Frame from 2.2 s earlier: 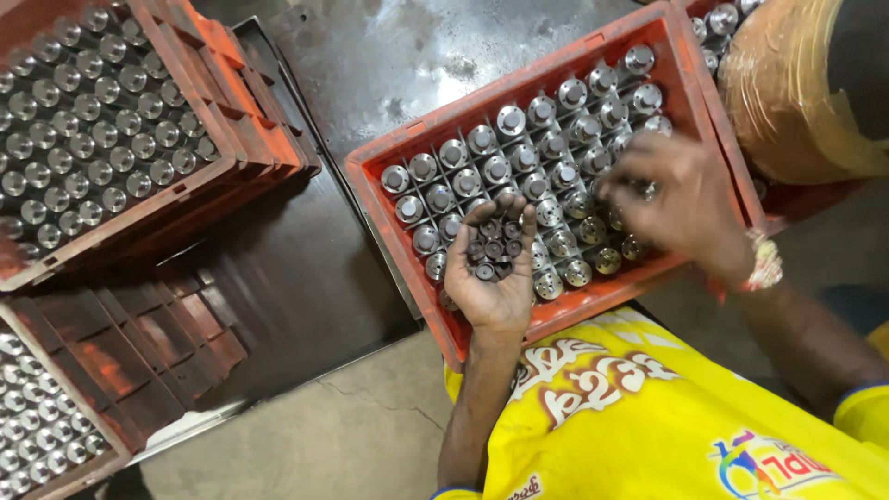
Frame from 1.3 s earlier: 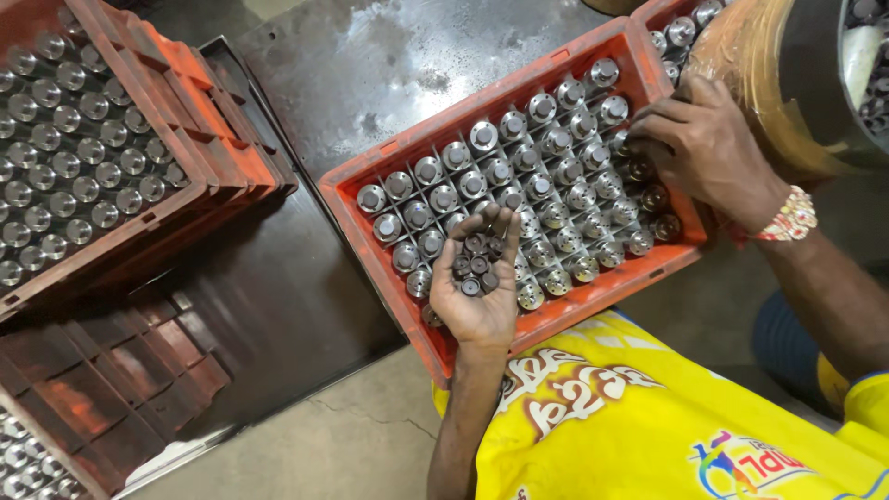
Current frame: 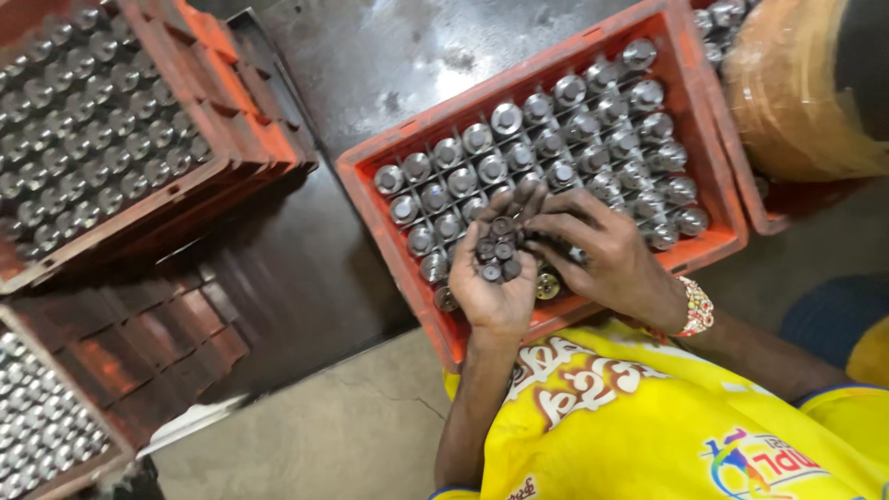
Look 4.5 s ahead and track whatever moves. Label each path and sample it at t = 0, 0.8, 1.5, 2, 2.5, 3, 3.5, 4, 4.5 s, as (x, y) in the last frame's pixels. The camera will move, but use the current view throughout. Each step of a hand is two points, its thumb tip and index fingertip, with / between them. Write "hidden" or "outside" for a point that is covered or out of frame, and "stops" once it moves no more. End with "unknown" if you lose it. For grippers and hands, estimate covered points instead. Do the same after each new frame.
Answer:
left hand: (473, 225)/(503, 194) (482, 226)/(513, 204) (480, 224)/(511, 197) (478, 227)/(508, 202) (481, 226)/(511, 205) (483, 226)/(515, 206) (481, 225)/(515, 204) (488, 229)/(519, 213) (477, 228)/(508, 213)
right hand: (540, 249)/(533, 222) (677, 169)/(683, 149) (570, 245)/(567, 225) (651, 173)/(661, 159) (644, 200)/(645, 180) (642, 193)/(636, 175) (545, 260)/(542, 243) (624, 184)/(619, 174) (665, 155)/(667, 146)

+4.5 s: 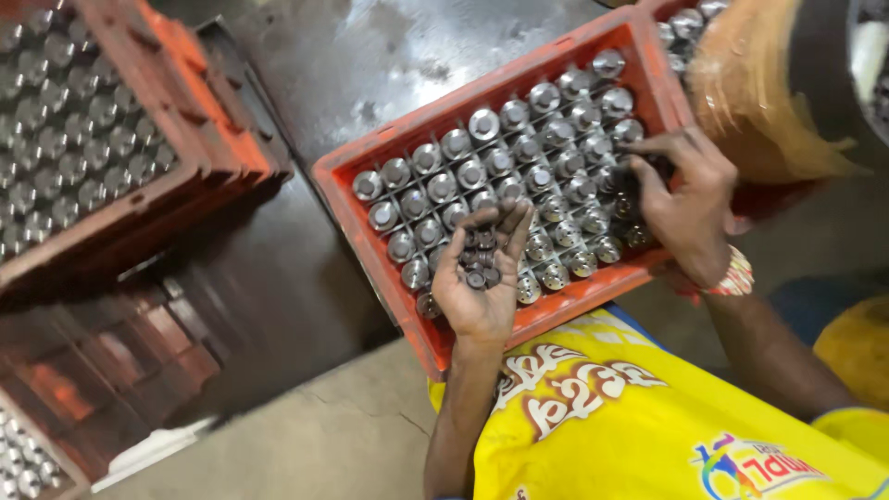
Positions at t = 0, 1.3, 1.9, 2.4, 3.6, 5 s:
handful of small black caps: (479, 257) (477, 285) (470, 283) (478, 283) (463, 285) (437, 301)
left hand: (456, 233)/(487, 217) (455, 264)/(483, 230) (449, 263)/(477, 236) (455, 256)/(487, 215) (441, 257)/(467, 222) (404, 281)/(427, 243)
right hand: (636, 158)/(639, 149) (518, 274)/(520, 261) (555, 227)/(563, 208) (520, 260)/(506, 236) (559, 257)/(533, 221) (522, 254)/(506, 233)

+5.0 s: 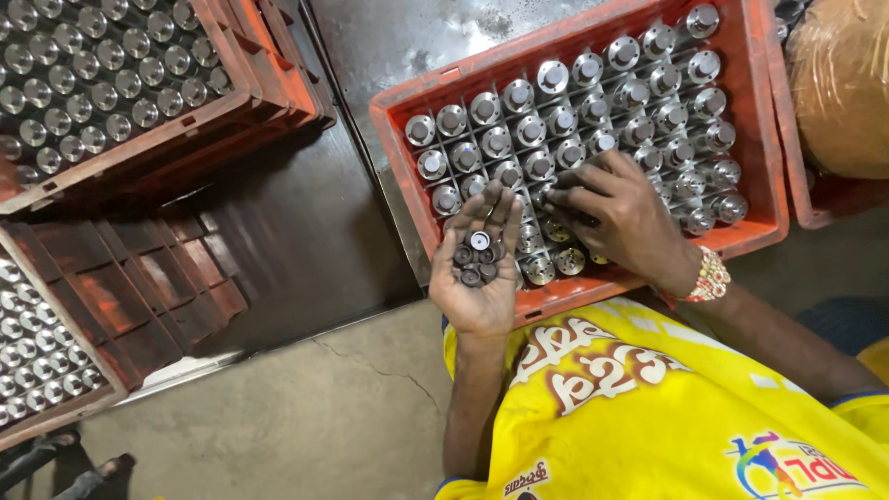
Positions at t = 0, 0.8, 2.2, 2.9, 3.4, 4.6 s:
handful of small black caps: (476, 258) (479, 257) (472, 280) (411, 307) (416, 301) (439, 290)
left hand: (446, 234)/(474, 198) (452, 229)/(481, 189) (445, 249)/(482, 199) (375, 290)/(391, 250) (383, 283)/(397, 233) (407, 265)/(431, 225)
right hand: (568, 223)/(556, 198) (517, 268)/(517, 247) (496, 272)/(482, 245) (507, 230)/(500, 213) (490, 247)/(488, 226) (472, 286)/(453, 266)

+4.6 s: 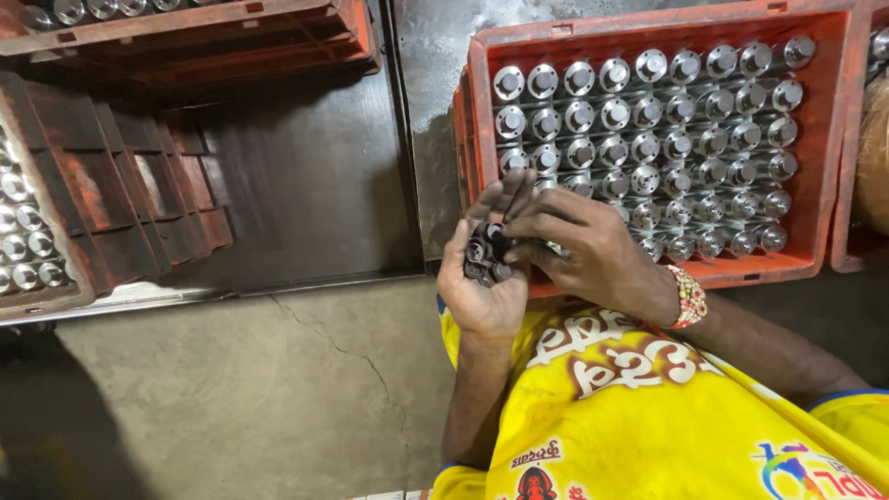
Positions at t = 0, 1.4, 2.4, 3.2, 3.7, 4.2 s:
handful of small black caps: (488, 254) (469, 246) (460, 248) (451, 281) (453, 283) (458, 269)
left hand: (460, 222)/(496, 187) (440, 224)/(475, 190) (429, 224)/(458, 193) (421, 265)/(450, 248) (417, 268)/(440, 259) (424, 250)/(452, 240)
right hand: (523, 258)/(513, 232) (498, 286)/(496, 265) (554, 282)/(535, 255) (496, 330)/(485, 311) (557, 260)/(539, 247) (570, 256)/(549, 232)

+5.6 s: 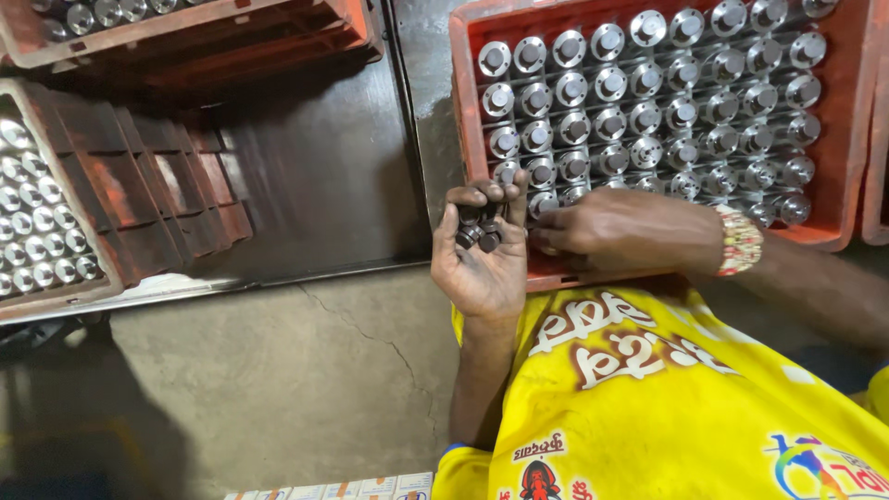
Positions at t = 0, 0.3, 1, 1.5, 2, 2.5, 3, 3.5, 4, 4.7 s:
handful of small black caps: (478, 229) (469, 231) (490, 216) (512, 206) (522, 204) (522, 212) (525, 216) (534, 219) stops
shiny metal cylinder: (547, 242) (633, 193) hidden hidden (558, 240) hidden hidden hidden hidden hidden
left hand: (448, 209)/(475, 207) (439, 212)/(463, 209) (460, 198)/(491, 193) (484, 195)/(522, 164) (495, 185)/(534, 157) (495, 190)/(533, 169) (499, 186)/(540, 148) (519, 188)/(559, 150) (513, 185)/(554, 164) (512, 185)/(554, 144)
right hand: (578, 268)/(546, 242) (630, 224)/(599, 189) (566, 275)/(563, 244) (561, 222)/(557, 197) (609, 188)/(615, 166) (602, 258)/(588, 219) (555, 203)/(558, 182) (565, 211)/(564, 184) (621, 219)/(627, 197) (566, 210)/(557, 180)

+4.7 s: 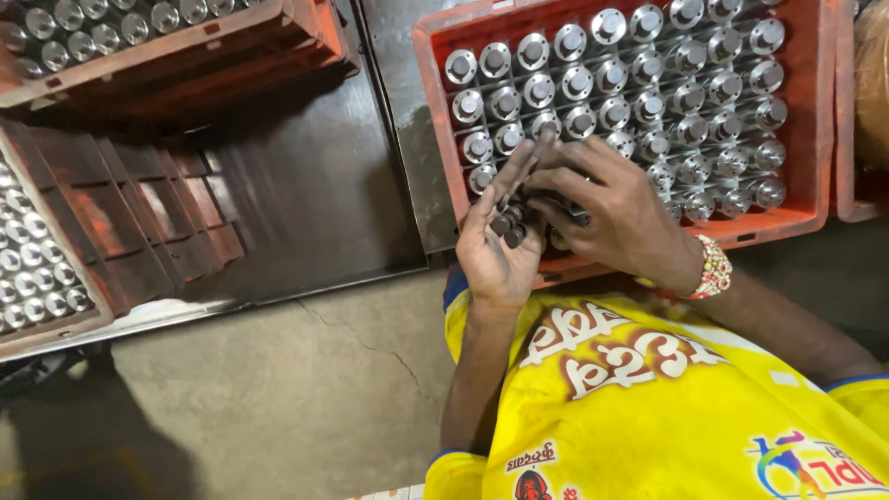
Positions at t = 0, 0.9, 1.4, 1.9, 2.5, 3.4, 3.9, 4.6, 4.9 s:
left hand: (488, 188)/(527, 143) (496, 190)/(537, 157) (489, 187)/(527, 158) (488, 192)/(524, 181) (489, 193)/(521, 186) (487, 189)/(516, 181) (483, 192)/(515, 182) (493, 198)/(517, 195) (491, 194)/(518, 186)
right hand: (543, 208)/(530, 179) (632, 201)/(642, 180) (551, 250)/(547, 226) (530, 255)/(526, 233) (671, 194)/(673, 186) (623, 187)/(633, 178) (544, 247)/(545, 229) (716, 193)/(715, 183) (692, 178)/(699, 162)

